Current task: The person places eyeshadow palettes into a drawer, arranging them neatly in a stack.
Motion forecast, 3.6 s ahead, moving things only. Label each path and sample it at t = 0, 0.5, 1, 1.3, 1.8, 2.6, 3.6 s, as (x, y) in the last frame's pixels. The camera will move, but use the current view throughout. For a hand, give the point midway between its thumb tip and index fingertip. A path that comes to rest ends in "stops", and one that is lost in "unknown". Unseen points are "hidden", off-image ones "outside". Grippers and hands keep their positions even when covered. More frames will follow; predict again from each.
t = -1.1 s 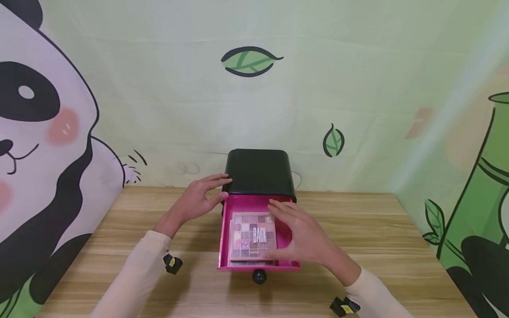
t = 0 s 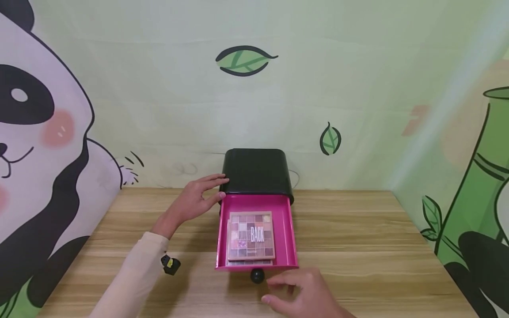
eyeshadow palette with BACK lettering: (251, 235) (251, 235) (251, 235) (251, 235) (252, 225) (250, 204) hidden
pink drawer with black knob: (257, 234) (257, 234) (256, 234) (256, 234) (258, 227) (256, 215) hidden
right hand: (259, 280) (254, 275) (252, 274) (253, 273) (253, 261) (252, 234) unknown

